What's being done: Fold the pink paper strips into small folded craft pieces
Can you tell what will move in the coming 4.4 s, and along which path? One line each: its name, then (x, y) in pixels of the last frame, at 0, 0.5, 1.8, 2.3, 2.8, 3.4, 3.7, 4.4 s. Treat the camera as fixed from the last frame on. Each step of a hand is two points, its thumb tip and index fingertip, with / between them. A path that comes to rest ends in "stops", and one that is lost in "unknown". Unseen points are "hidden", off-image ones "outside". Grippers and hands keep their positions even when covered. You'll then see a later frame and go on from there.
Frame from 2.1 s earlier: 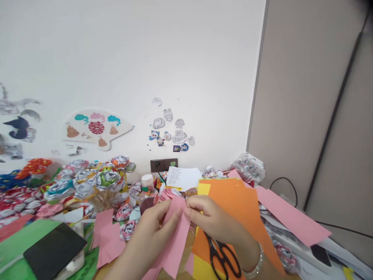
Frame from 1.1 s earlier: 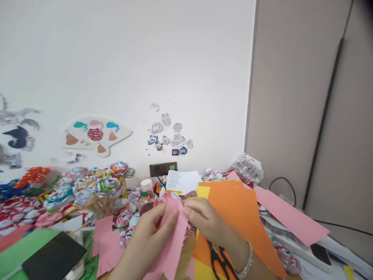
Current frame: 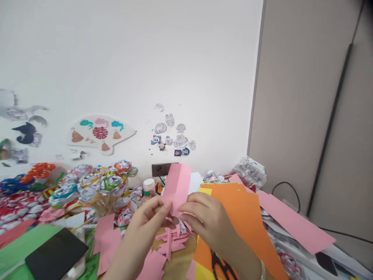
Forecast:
pink paper strip: (177, 190) (181, 189) (180, 193) (183, 191) (184, 198) (177, 213) (175, 221) (177, 227)
left hand: (177, 202)/(173, 214) (182, 207)/(178, 219) (186, 208)/(178, 226) (184, 208)/(178, 225) (189, 212)/(184, 229) (173, 204)/(175, 205) (173, 204)/(178, 202) (181, 207)/(185, 209)
right hand: (182, 214)/(177, 214) (184, 208)/(182, 210) (187, 205)/(186, 199) (186, 206)/(185, 195) (192, 197)/(194, 181) (185, 207)/(180, 204) (181, 211)/(180, 218) (182, 208)/(184, 212)

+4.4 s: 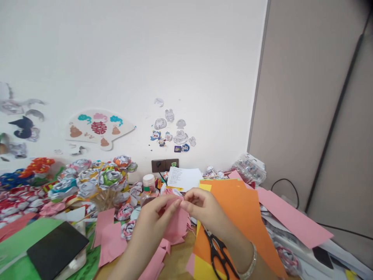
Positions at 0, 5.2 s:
pink paper strip: (177, 222) (184, 261)
right hand: (181, 203)/(184, 207) (184, 243)/(189, 246)

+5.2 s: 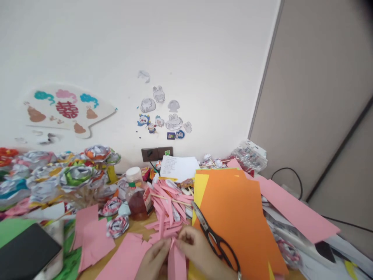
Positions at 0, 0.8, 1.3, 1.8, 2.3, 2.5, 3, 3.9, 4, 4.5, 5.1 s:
pink paper strip: (177, 262) (179, 272) (180, 278) outside outside outside outside (177, 279) outside outside outside
right hand: (176, 242)/(182, 244) (177, 247)/(183, 248) (177, 249)/(183, 251) (179, 250)/(183, 254) (179, 246)/(183, 251) (181, 249)/(185, 255) (182, 253)/(185, 258) (180, 254)/(187, 262) (181, 254)/(187, 261) (180, 253)/(188, 261) (180, 252)/(184, 262)

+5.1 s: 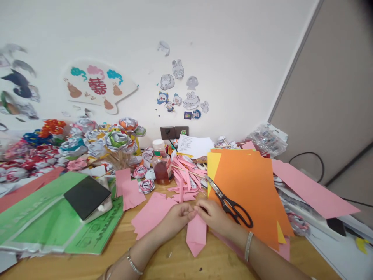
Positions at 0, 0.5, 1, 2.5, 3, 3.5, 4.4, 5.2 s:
pink paper strip: (196, 234) (199, 231) (199, 230) hidden hidden (204, 214) (203, 214) (203, 217)
plastic bottle of reddish-brown drink: (162, 169) (162, 169) (162, 169) (205, 230) (202, 227) (184, 183) (158, 175) (158, 176)
right hand: (197, 207)/(201, 215) (196, 207)/(201, 214) (196, 208)/(202, 217) (214, 197)/(225, 211) (197, 207)/(195, 208) (191, 161)/(200, 167) (200, 201)/(201, 196) (201, 202)/(201, 199)

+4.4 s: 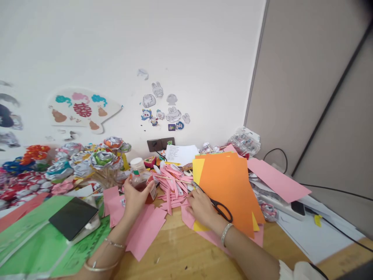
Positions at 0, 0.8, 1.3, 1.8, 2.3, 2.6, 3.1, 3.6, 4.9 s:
pink paper strip: (187, 217) (186, 219) (188, 219) (184, 218) (179, 211) (177, 212) (176, 214) (179, 216) (178, 220)
left hand: (152, 181)/(133, 174) (178, 213)/(184, 208) (180, 215)/(186, 213) (178, 211)/(182, 207) (174, 207)/(176, 206) (171, 208)/(174, 207) (174, 208)/(175, 211) (178, 212)/(178, 216) (179, 214)/(181, 222)
right hand: (187, 207)/(188, 202) (189, 208)/(188, 204) (191, 206)/(187, 204) (186, 209)/(181, 207) (186, 204)/(183, 201) (186, 204)/(183, 203) (186, 206)/(182, 206) (185, 209)/(183, 211) (184, 210)/(184, 214)

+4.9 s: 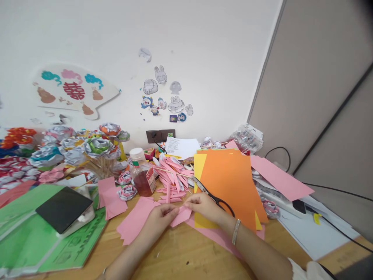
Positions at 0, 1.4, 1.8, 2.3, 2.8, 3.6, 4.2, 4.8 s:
pink paper strip: (181, 215) (181, 216) (181, 220) (179, 228) (177, 212) (179, 203) (178, 203) (178, 207)
left hand: (180, 208)/(181, 216) (178, 211)/(185, 209) (179, 216)/(181, 221) (183, 216)/(177, 226) (178, 207)/(176, 213) (174, 200)/(175, 203) (174, 202)/(177, 202) (177, 205)/(178, 203)
right hand: (185, 205)/(184, 209) (189, 207)/(183, 203) (188, 209)/(182, 205) (185, 215)/(179, 210) (190, 191)/(187, 192) (185, 204)/(183, 199) (187, 201)/(183, 196) (184, 203)/(182, 202)

